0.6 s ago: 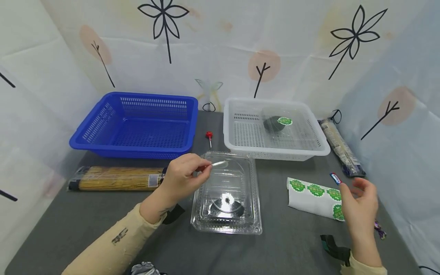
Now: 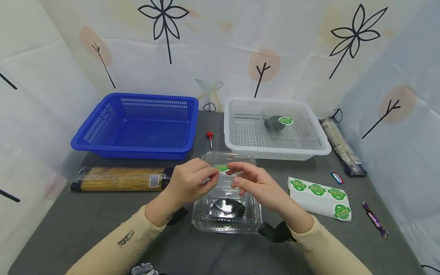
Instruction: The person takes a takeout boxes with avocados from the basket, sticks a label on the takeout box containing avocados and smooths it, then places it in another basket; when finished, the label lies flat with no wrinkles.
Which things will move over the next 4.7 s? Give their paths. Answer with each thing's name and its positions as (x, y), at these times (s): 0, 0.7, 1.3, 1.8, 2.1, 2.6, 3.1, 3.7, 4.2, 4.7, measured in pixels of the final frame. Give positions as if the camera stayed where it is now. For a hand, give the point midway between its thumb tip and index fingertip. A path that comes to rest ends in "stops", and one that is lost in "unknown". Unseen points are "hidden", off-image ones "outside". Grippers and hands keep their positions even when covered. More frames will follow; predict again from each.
round green label sticker: (221, 168) (227, 176) (227, 180) (227, 181) (227, 180) (227, 180) (226, 181) (231, 180) (239, 139) (247, 100)
clear takeout box with avocado: (228, 192) (228, 192) (228, 192) (228, 192) (228, 192) (228, 192) (228, 193) (231, 197) (240, 157) (251, 113)
left hand: (213, 173) (220, 190) (221, 196) (217, 195) (202, 183) (197, 186) (201, 191) (200, 189) (207, 147) (223, 107)
right hand: (228, 172) (230, 184) (228, 190) (234, 191) (274, 161) (331, 148) (325, 145) stops

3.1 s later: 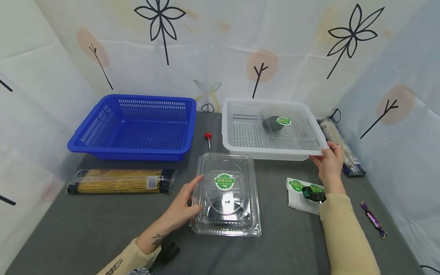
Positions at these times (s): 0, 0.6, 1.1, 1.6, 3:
round green label sticker: (224, 182) (229, 181) (236, 139) (244, 100) hidden
clear takeout box with avocado: (225, 194) (228, 198) (236, 158) (248, 113) hidden
left hand: (198, 192) (197, 191) (204, 148) (221, 108) unknown

